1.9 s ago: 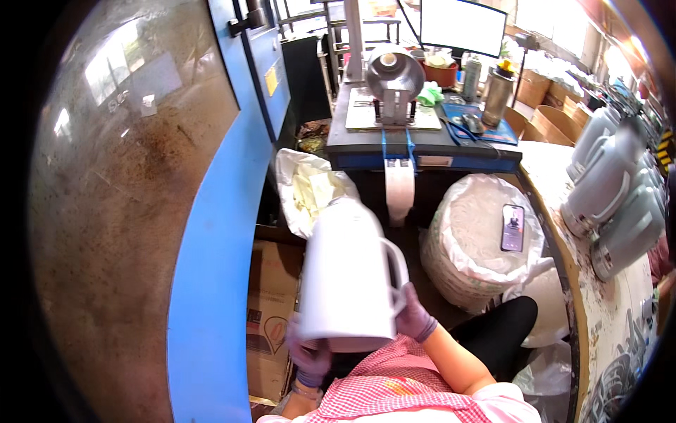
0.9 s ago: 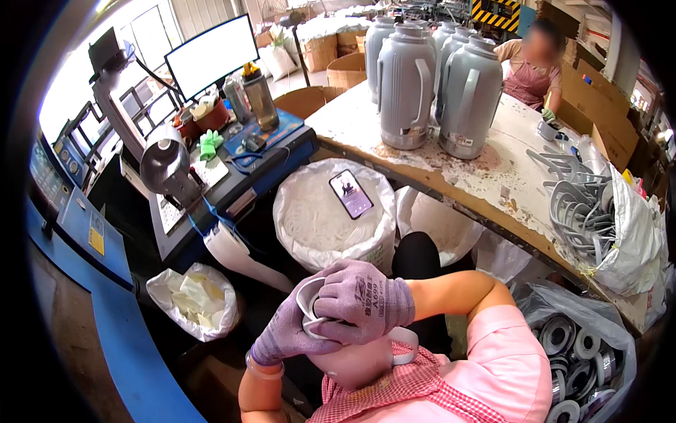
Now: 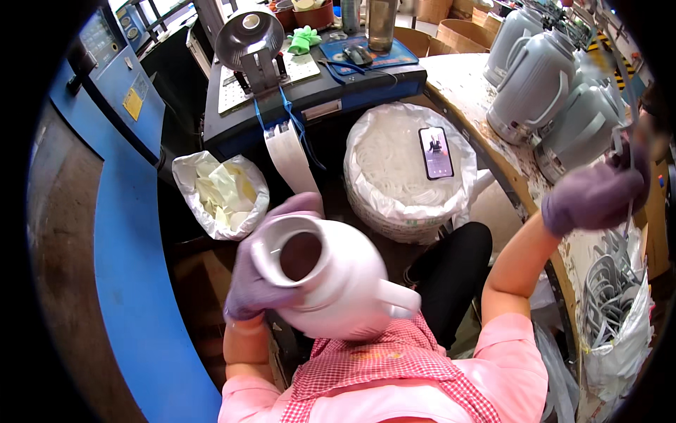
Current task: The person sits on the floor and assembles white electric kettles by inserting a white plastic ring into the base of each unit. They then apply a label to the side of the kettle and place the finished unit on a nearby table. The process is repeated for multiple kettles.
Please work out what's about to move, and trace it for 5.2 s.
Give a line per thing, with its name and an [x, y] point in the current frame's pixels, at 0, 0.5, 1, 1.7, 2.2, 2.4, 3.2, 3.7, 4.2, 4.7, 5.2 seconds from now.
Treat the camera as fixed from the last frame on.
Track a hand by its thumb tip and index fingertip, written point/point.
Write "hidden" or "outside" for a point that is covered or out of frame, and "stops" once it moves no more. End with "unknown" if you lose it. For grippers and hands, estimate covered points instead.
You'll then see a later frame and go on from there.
white plastic kettle body: [333, 280] [322, 256] [346, 259] [344, 250] [338, 246] [343, 247] [342, 244] [366, 217] [371, 227] [371, 227] [370, 236]
white plastic ring: hidden hidden [377, 247] [379, 240] [380, 233] [381, 229] [368, 255] hidden hidden hidden hidden
left hand: [319, 296]/[317, 210] [329, 280]/[294, 228] [368, 293]/[369, 247] [379, 268]/[358, 226] [383, 271]/[362, 230] [376, 259]/[348, 220] [379, 268]/[356, 227] [333, 298]/[295, 249] [357, 296]/[330, 263] stops
right hand: [619, 153]/[618, 119] [385, 155]/[385, 146] [377, 237]/[366, 220] [376, 271]/[363, 262] [388, 277]/[377, 268] [390, 268]/[370, 251] [387, 287]/[367, 271] [452, 159]/[443, 147] [293, 148]/[291, 140] [284, 149]/[280, 143] [287, 153]/[285, 147]

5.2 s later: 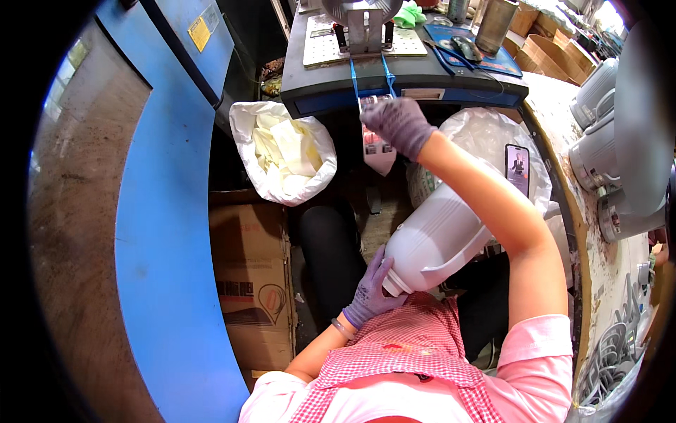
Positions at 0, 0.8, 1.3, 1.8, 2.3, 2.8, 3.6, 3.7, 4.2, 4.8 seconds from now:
white plastic kettle body: [441, 241] [429, 227] [423, 227] [430, 228] [438, 225] [515, 16] outside stops
white plastic kettle body: [361, 8] [361, 8] [361, 8] [361, 8] [361, 8] outside [228, 167] [242, 171] [450, 297] [493, 308]
left hand: [405, 294]/[392, 256] [396, 293]/[377, 254] [390, 293]/[371, 255] [395, 291]/[380, 254] [321, 244]/[318, 202] [328, 5]/[320, 13] [280, 248]/[261, 232] [297, 260]/[267, 232] [349, 253]/[383, 182] [440, 318]/[456, 240]
right hand: [375, 129]/[373, 122] [505, 197]/[501, 199] [498, 194]/[494, 197] [494, 186]/[494, 180] [523, 226]/[526, 203] [553, 77]/[535, 81] [395, 1]/outside [408, 25]/[424, 4] [458, 302]/[462, 253] [611, 330]/[618, 323]

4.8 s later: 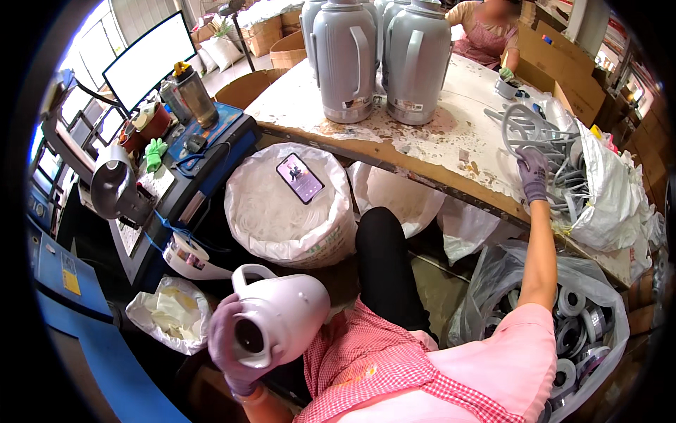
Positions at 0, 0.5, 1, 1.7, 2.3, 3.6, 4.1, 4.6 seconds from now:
white plastic kettle body: [280, 317] [304, 329] [265, 352] [331, 359] [340, 348] [338, 337] [294, 322] [189, 237]
U-shaped plastic carry handle: [523, 129] [265, 307] [267, 214] [281, 271] [304, 265] [353, 313] [257, 337] [287, 310]
left hand: [280, 346]/[223, 301] [328, 352]/[297, 333] [311, 394]/[225, 368] [287, 351]/[292, 350] [302, 334]/[308, 331] [386, 376]/[363, 338] [294, 341]/[278, 329] [226, 315]/[238, 302]
right hand: [519, 158]/[518, 147] [347, 314]/[322, 281] [315, 240]/[319, 268] [352, 286]/[331, 290] [358, 285]/[343, 280] [422, 378]/[410, 346] [483, 229]/[495, 208] [456, 228]/[470, 205]

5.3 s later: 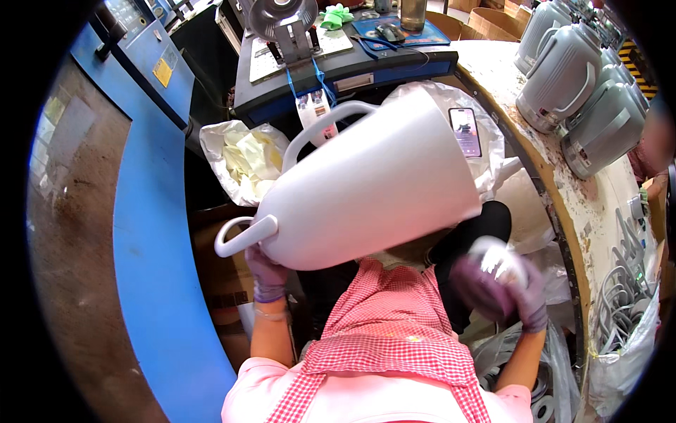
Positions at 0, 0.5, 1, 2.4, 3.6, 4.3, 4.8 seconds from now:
white plastic kettle body: [364, 185] [399, 251] [397, 228] [457, 189] [409, 264] [623, 182] [615, 186]
white plastic kettle body: [247, 316] hidden hidden hidden hidden hidden [270, 332]
shiny label sticker: hidden hidden hidden [544, 173] hidden [586, 210] hidden
U-shaped plastic carry handle: [224, 241] [262, 220] [395, 50] [279, 144] [205, 208] hidden hidden
round kettle base with metallic band: [491, 277] [515, 252] [442, 327] [561, 215] hidden [578, 208] [585, 205]
left hand: [250, 227]/[268, 208] [287, 223]/[306, 219] [385, 112]/[379, 97] [351, 170]/[343, 150] [265, 252]/[266, 192] [303, 228]/[280, 193] [270, 347]/[269, 352]
right hand: [505, 290]/[507, 263] [509, 290]/[525, 252] [442, 269]/[423, 259] [541, 244]/[548, 227] [436, 296]/[454, 272] [616, 208]/[624, 207] [579, 197]/[583, 193]

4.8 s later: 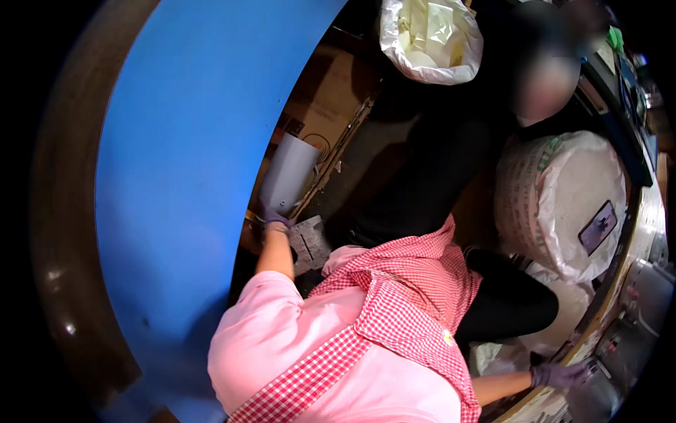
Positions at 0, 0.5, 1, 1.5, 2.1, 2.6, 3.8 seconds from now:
white plastic kettle body: [288, 174] [320, 93] [415, 23] [416, 36] [522, 279] [522, 318] [525, 219]
left hand: [279, 192]/[273, 193] [304, 134]/[317, 124] [389, 51]/[403, 65] [367, 73]/[393, 80] [523, 270]/[577, 210] [524, 339]/[579, 306] [510, 243]/[547, 196]
right hand: [582, 366]/[586, 366] [525, 246]/[525, 224] [445, 84]/[443, 78] [452, 44]/[455, 48] [582, 283]/[611, 242] [538, 327]/[545, 322] [596, 195]/[600, 195]

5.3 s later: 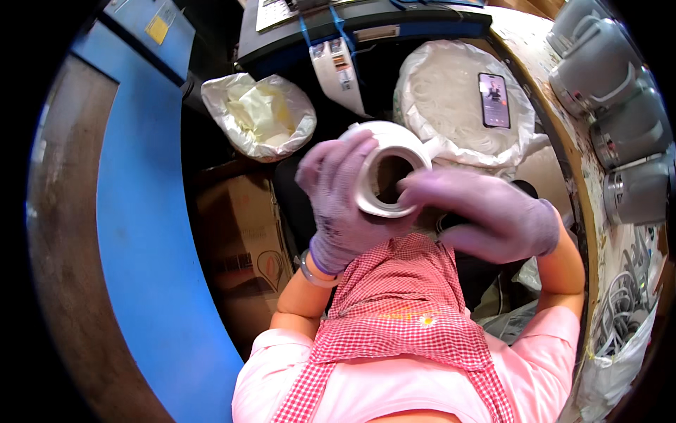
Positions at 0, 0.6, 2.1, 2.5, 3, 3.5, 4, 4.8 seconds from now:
white plastic kettle body: [382, 169] [408, 170] [403, 172] [401, 171] [403, 171] [402, 172] [405, 166] outside
shiny label sticker: hidden hidden [500, 111] [447, 118] [450, 120] [439, 125] [463, 132] hidden
left hand: [411, 204]/[377, 148] [376, 247]/[358, 207] [371, 243]/[352, 212] [370, 243]/[351, 211] [371, 243]/[353, 212] [371, 243]/[354, 212] [359, 238]/[337, 209] outside
right hand: [454, 214]/[430, 169] [360, 66]/[354, 53] [520, 128]/[519, 128] [471, 132]/[469, 135] [474, 132]/[471, 135] [483, 132]/[492, 127] [479, 94]/[482, 85] outside

